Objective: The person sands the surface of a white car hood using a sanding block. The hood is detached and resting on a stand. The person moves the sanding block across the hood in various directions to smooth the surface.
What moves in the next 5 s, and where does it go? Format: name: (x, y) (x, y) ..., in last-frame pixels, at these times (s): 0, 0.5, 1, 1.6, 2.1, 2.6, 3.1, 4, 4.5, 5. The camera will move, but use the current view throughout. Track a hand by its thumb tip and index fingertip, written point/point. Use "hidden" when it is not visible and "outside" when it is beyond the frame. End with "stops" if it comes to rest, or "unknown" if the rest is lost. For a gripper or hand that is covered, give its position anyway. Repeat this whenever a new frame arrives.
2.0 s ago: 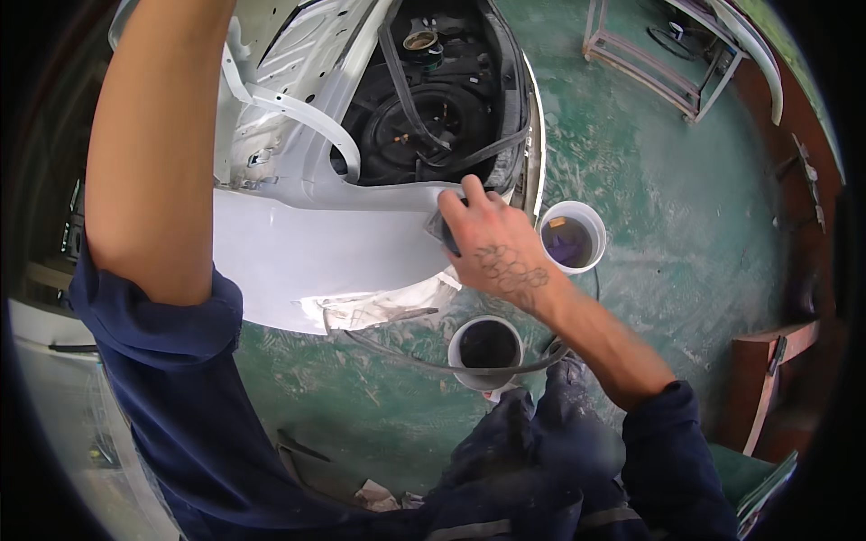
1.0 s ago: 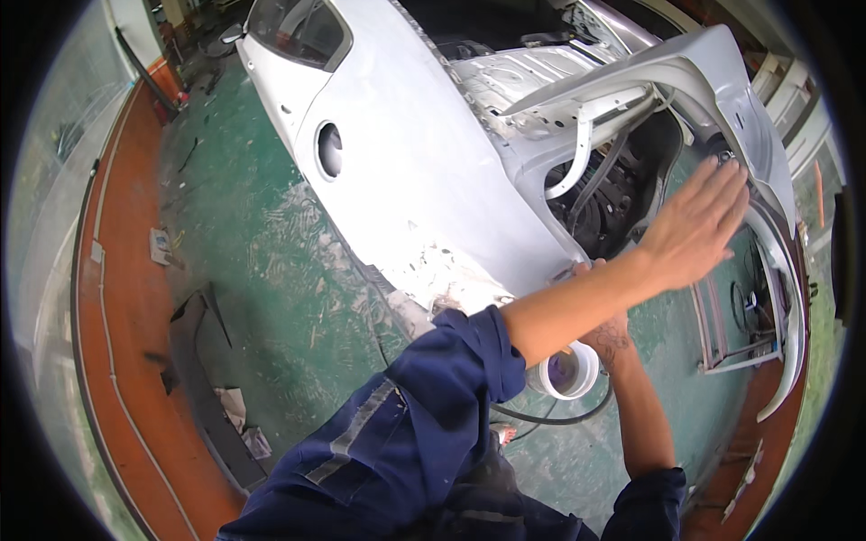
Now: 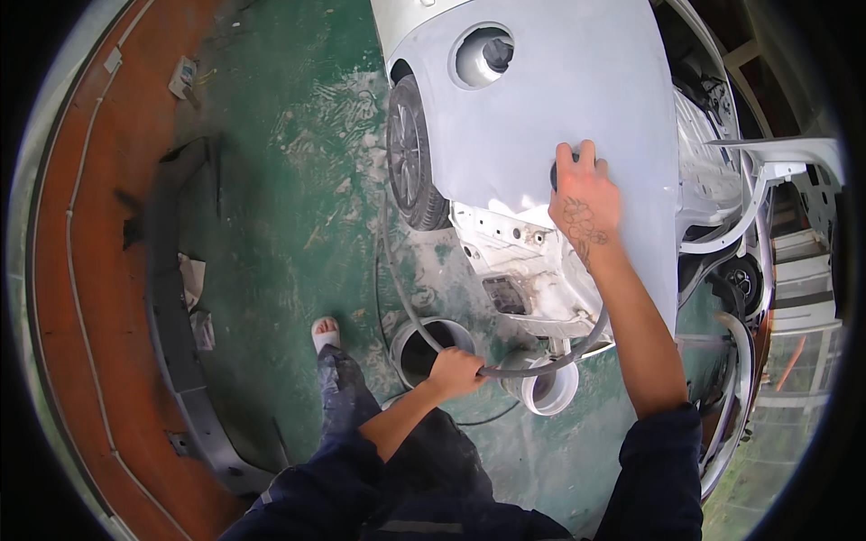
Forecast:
handheld pneumatic block sander: (563, 176) (464, 197) (493, 213) (474, 203) (482, 206) (481, 208) (479, 212) (480, 212) (471, 208) (514, 207)
grey sander hose: (494, 372) (416, 367) (460, 383) (434, 367) (441, 370) (440, 369) (434, 368) (433, 368) (426, 362) (446, 377)
left hand: (485, 374)/(472, 374) (405, 368)/(392, 366) (443, 385)/(430, 376) (417, 368)/(405, 361) (426, 371)/(413, 362) (421, 369)/(410, 361) (418, 371)/(408, 360) (417, 371)/(407, 360) (410, 365)/(399, 355) (429, 379)/(421, 365)
right hand: (568, 190)/(570, 165) (450, 207)/(447, 198) (482, 232)/(478, 220) (460, 220)/(458, 211) (470, 226)/(466, 216) (468, 227)/(464, 217) (466, 233)/(459, 220) (468, 232)/(462, 221) (454, 226)/(453, 216) (501, 233)/(497, 214)

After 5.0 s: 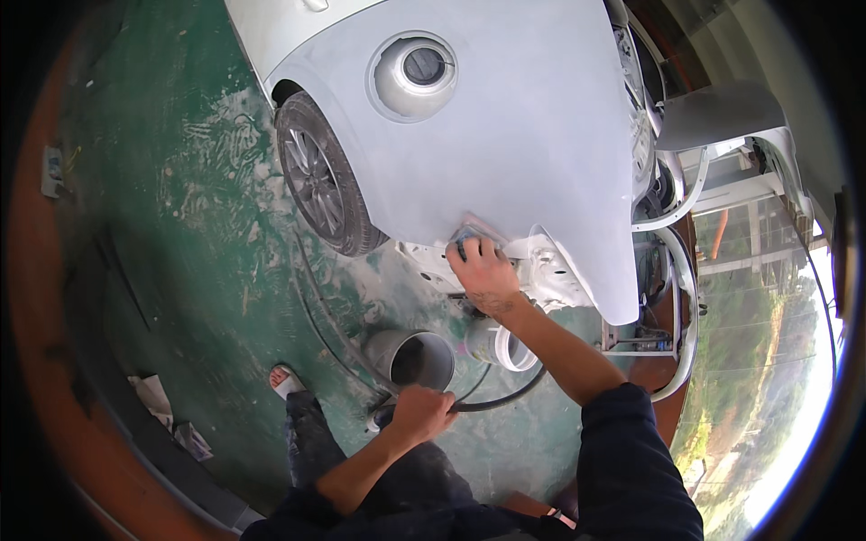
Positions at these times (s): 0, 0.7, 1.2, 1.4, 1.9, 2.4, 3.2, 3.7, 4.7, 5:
handheld pneumatic block sander: (472, 237) (472, 268) (572, 367) (608, 368) (698, 350) (661, 312) (668, 273) (668, 292) (678, 280) (700, 280)
grey primed car trunk lid: (731, 119) (731, 119) (721, 95) (717, 88) (689, 186) (618, 195) (609, 210) (607, 209) (601, 205) (599, 200)
grey sander hose: (467, 407) (434, 404) (493, 395) (592, 415) (652, 409) (617, 377) (643, 332) (661, 347) (653, 353) (673, 350)
left hand: (453, 415)/(442, 408) (525, 315)/(534, 273) unknown
right hand: (466, 265)/(459, 250) (457, 294)/(455, 263) (564, 379)/(580, 357) (605, 376)/(615, 365) (696, 352)/(705, 347) (660, 312)/(667, 309) (666, 272)/(672, 269) (663, 302)/(671, 292) (675, 283)/(682, 277) (696, 281)/(705, 278)

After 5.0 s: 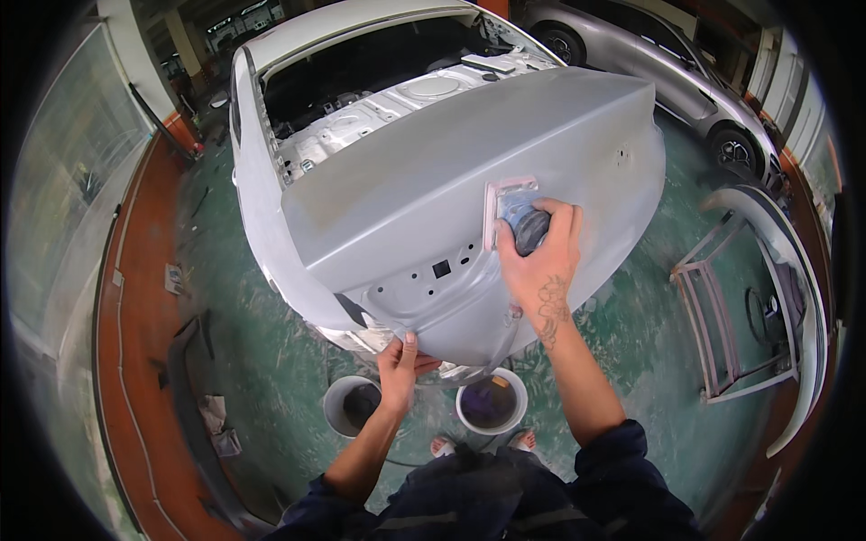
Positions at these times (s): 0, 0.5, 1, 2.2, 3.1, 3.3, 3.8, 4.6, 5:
handheld pneumatic block sander: (517, 216) (410, 200) (431, 156) (365, 188) (335, 192) (505, 140) (506, 157) (526, 160) (580, 146)
grey primed car trunk lid: (474, 203) (497, 192) (501, 189) (485, 214) (502, 167) (507, 188) (510, 188) (504, 195) (503, 188)
grey sander hose: (467, 380) (448, 380) (484, 374) (520, 364) (528, 362) (575, 326) (595, 317) (603, 304) (613, 301)
left hand: (409, 332)/(424, 346) (403, 326)/(417, 338) (394, 322)/(414, 328) (411, 303)/(432, 317) (382, 299)/(407, 308) (381, 308)/(404, 314) (375, 318)/(397, 322) (379, 320)/(401, 328) (376, 329)/(397, 334)
right hand: (502, 224)/(538, 205) (404, 238)/(417, 199) (427, 188)/(441, 146) (421, 202)/(374, 201) (357, 227)/(341, 223) (537, 167)/(520, 162) (535, 184)/(522, 183) (537, 189)/(534, 189) (585, 179)/(584, 158)

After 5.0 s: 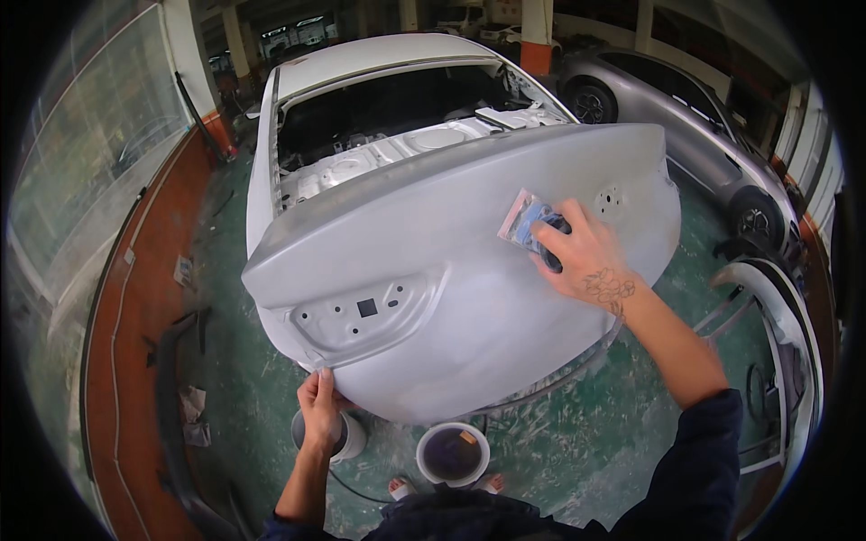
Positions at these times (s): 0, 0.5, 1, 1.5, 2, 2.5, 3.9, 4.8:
handheld pneumatic block sander: (534, 226) (491, 324) (470, 331) (483, 346) (470, 369) (413, 385) (529, 321) (438, 300)
grey primed car trunk lid: (467, 257) (480, 261) (474, 264) (456, 276) (448, 288) (458, 282) (476, 269) (484, 259)
grey sander hose: (541, 394) (478, 470) (438, 450) (408, 451) (386, 448) (372, 453) (454, 430) hidden
left hand: (320, 368)/(341, 376) (330, 377)/(349, 383) (340, 385)/(356, 391) (339, 383)/(361, 392) (320, 374)/(351, 393) (310, 359)/(345, 381) (334, 377)/(335, 375) (336, 383)/(338, 381)
right hand: (538, 261)/(534, 240) (488, 345)/(504, 317) (455, 355)/(477, 331) (462, 363)/(492, 346) (451, 382)/(480, 369) (394, 403)/(415, 387) (517, 330)/(545, 322) (428, 322)/(452, 298)

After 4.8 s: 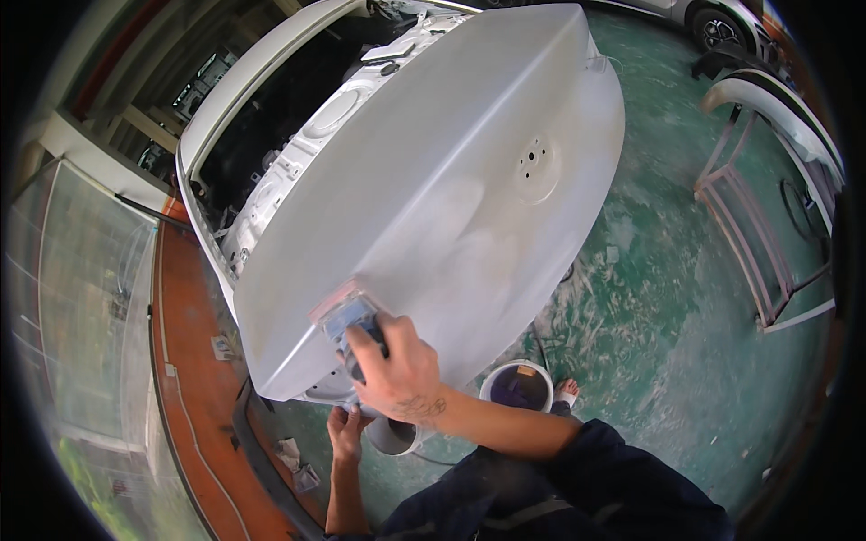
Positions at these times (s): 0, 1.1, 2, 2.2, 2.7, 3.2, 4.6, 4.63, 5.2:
handheld pneumatic block sander: (352, 325) (346, 319) (382, 303) (431, 242) (331, 370) (311, 389) (319, 398) (318, 396) (254, 325)
grey primed car trunk lid: (433, 210) (399, 235) (374, 258) stops
grey sander hose: hidden (364, 443) (510, 417) (537, 403) (564, 398) (507, 417) (480, 415) (480, 414) (439, 392)
left hand: (354, 405)/(358, 400) (372, 403)/(376, 403) (493, 432)/(484, 409) (521, 424)/(510, 413) (557, 422)/(541, 428) (498, 434)/(488, 435) (469, 434)/(460, 432) (470, 433)/(461, 431) (438, 412)/(437, 414)
right hand: (360, 347)/(359, 319) (352, 342)/(342, 318) (383, 309)/(375, 278) (429, 245)/(422, 212) (350, 372)/(322, 358) (327, 390)/(305, 386) (329, 394)/(313, 391) (326, 390)/(311, 387) (265, 326)/(248, 316)

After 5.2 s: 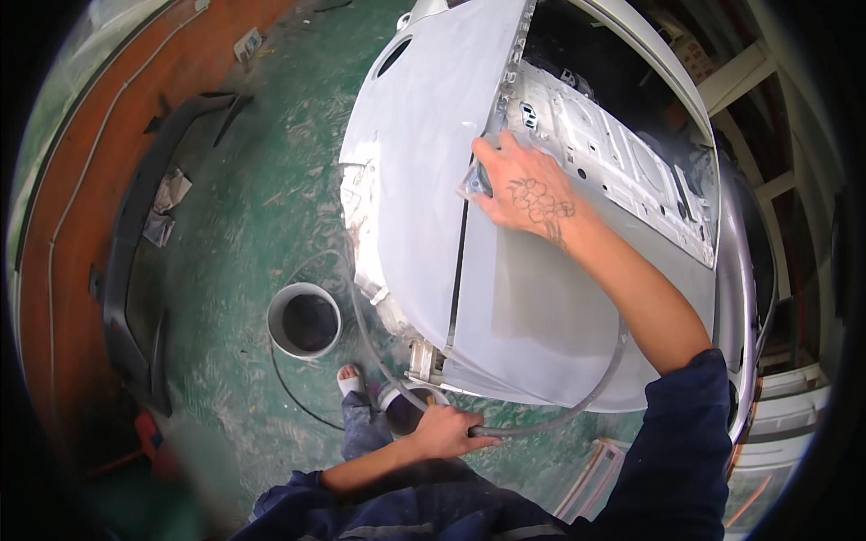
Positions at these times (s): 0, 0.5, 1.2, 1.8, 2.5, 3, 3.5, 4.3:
handheld pneumatic block sander: (478, 180) (480, 186) (482, 168) (491, 141) (511, 172) (518, 142) (476, 149) (472, 194)
grey primed car trunk lid: (568, 298) (568, 298) (568, 298) (577, 290) (581, 299) (585, 291) (574, 298) (578, 307)
grey sander hose: (507, 431) (508, 441) (511, 432) (515, 417) (513, 418) (508, 416) (509, 400) (513, 420)
left hand: (495, 447)/(468, 434) (490, 451)/(467, 441) (490, 420)/(470, 423) (483, 388)/(473, 403) (482, 390)/(473, 403) (479, 391)/(475, 404) (469, 396)/(463, 404) (473, 378)/(466, 397)
right hand: (485, 200)/(491, 167) (481, 213)/(493, 178) (484, 187)/(496, 153) (483, 142)/(496, 114) (508, 164)/(521, 131) (514, 138)/(535, 114) (483, 153)/(499, 128) (472, 197)/(484, 161)

